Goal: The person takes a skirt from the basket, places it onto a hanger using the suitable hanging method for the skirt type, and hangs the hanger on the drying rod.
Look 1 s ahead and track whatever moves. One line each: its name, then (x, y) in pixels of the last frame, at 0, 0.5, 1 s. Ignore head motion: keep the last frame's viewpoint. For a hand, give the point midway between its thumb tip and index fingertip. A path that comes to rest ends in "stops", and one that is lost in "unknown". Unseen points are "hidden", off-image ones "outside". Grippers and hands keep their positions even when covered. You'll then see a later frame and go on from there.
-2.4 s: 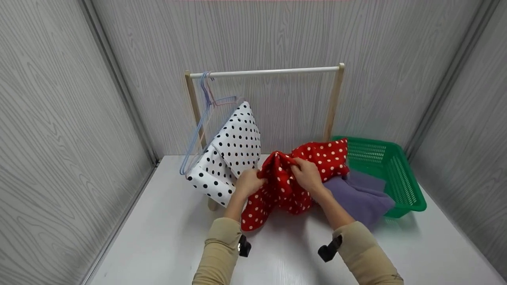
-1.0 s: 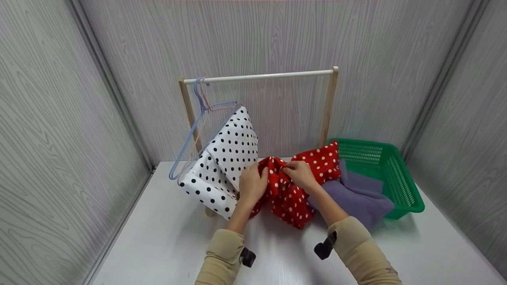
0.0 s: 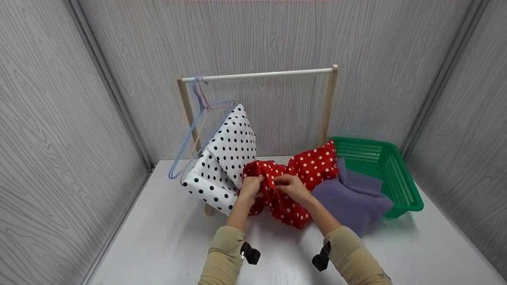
left hand: (261, 174) (261, 176) (257, 161)
right hand: (271, 179) (268, 188) (270, 194)

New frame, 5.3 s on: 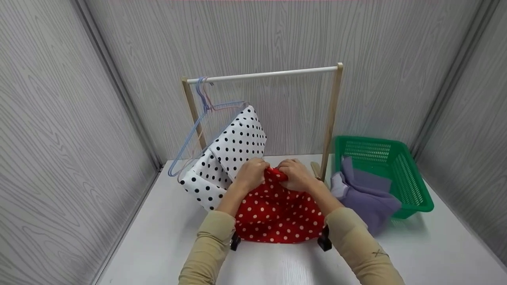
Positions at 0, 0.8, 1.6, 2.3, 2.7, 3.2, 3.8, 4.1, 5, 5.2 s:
red polka-dot skirt: (277, 207) (282, 205) (278, 192) (279, 190) (275, 193) (277, 195) (285, 195) stops
left hand: (261, 166) (258, 163) (241, 160) (237, 163) (233, 167) unknown
right hand: (275, 174) (289, 177) (303, 146) (294, 150) (278, 175) (291, 226) (309, 221) (301, 226) (295, 237) (298, 238)

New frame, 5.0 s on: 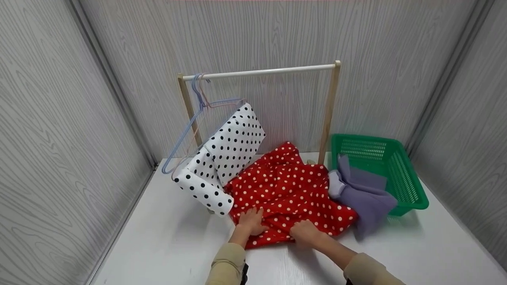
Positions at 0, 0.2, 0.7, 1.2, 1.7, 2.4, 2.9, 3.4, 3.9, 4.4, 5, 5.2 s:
blue plastic hanger: (200, 120) (200, 120) (200, 120) (200, 120) (200, 120) (201, 120) (199, 121) (199, 120) (197, 120) (196, 118) (195, 108) (193, 107)
left hand: (262, 214) (264, 212) (262, 215) (256, 223) (240, 179) (171, 139) (180, 144) (177, 148) (184, 148) (187, 148) (186, 141) (183, 141)
right hand: (294, 235) (296, 236) (289, 233) (279, 227) stops

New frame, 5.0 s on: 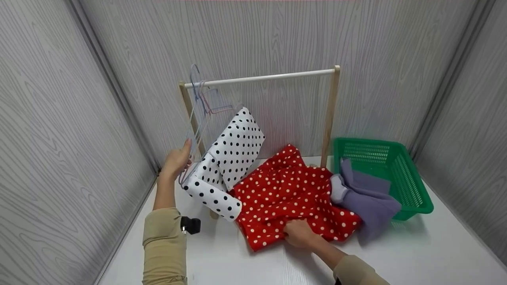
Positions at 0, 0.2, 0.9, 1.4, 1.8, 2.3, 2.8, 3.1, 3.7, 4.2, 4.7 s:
blue plastic hanger: (197, 115) (195, 114) (183, 128) (180, 146) (175, 145) (187, 154) (237, 166) (252, 166) (261, 178) (255, 172) (241, 171)
left hand: (188, 148) (186, 147) (173, 170) (175, 188) (171, 193) (183, 191) (217, 194) (225, 197) (231, 200) stops
right hand: (283, 232) (283, 231) (283, 232) (282, 232) (283, 232) (283, 232) (283, 233) (283, 233) (275, 237) (256, 238) (264, 217)

